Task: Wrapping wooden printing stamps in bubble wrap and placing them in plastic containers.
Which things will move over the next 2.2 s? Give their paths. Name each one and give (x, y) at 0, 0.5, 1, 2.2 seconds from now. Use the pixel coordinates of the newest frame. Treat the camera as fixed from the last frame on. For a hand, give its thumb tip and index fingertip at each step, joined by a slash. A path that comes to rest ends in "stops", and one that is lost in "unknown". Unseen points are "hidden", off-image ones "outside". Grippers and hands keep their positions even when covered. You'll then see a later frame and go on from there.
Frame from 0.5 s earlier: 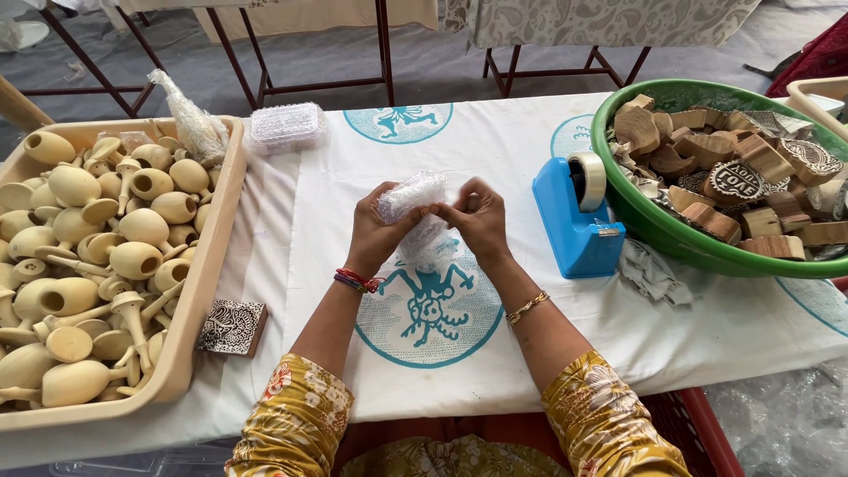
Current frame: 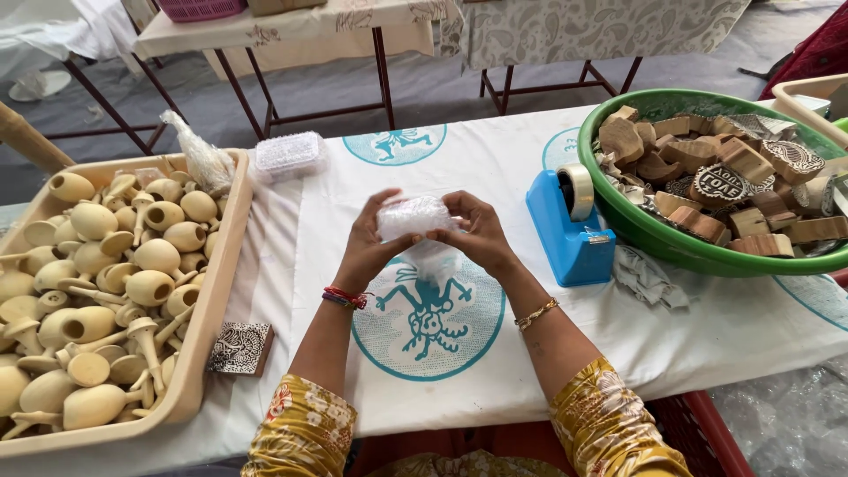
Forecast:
clear plastic container with wooden stamps: (416, 220) (418, 213) (434, 212) (425, 225)
left hand: (421, 240)/(401, 195) (399, 219)/(381, 198) (404, 226)/(404, 202) (397, 202)/(392, 210)
right hand: (428, 236)/(435, 210) (441, 218)/(458, 177) (465, 191)/(455, 192) (450, 199)/(448, 203)

